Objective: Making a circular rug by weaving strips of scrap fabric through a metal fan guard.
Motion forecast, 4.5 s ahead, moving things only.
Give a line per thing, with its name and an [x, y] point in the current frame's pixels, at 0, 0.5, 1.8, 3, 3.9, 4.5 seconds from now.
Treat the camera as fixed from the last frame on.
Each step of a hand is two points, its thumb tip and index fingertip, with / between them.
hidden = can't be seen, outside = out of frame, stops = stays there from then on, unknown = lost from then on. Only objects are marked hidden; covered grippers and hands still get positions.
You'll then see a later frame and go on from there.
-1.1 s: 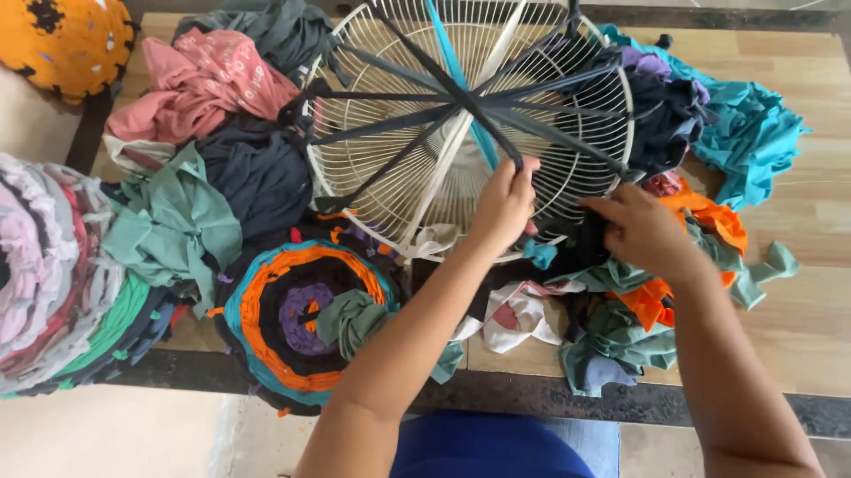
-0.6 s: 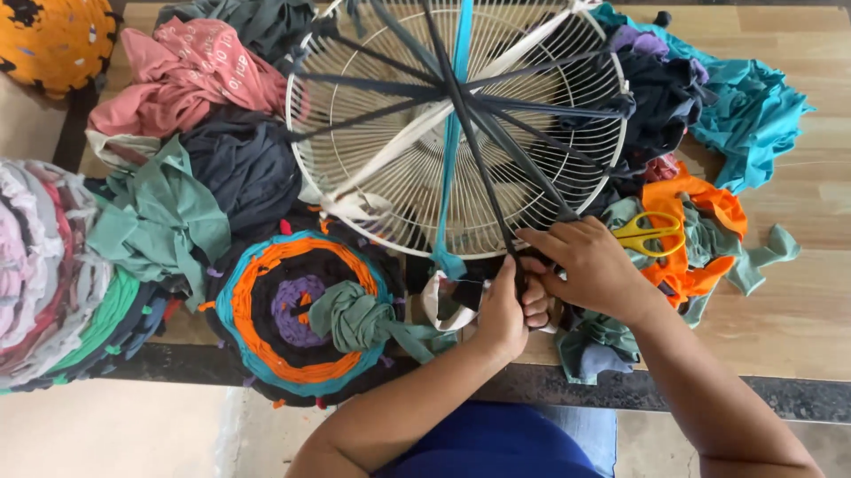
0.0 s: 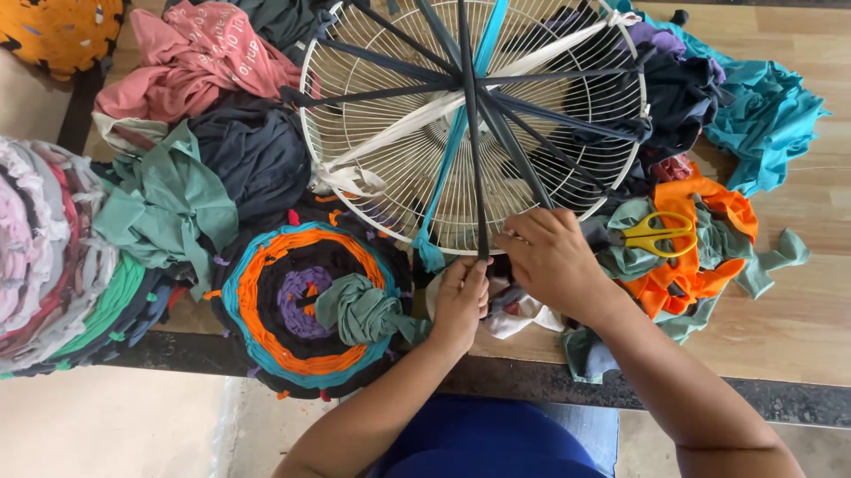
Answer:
left hand: [481, 265]/[489, 268] [490, 265]/[494, 272] [479, 199]/[474, 200] [480, 235]/[464, 230] [476, 236]/[464, 236] [471, 236]/[460, 235]
right hand: [516, 256]/[504, 239] [500, 262]/[497, 252] [483, 254]/[477, 238] [521, 172]/[513, 138] [496, 214]/[498, 194] [599, 122]/[597, 73]

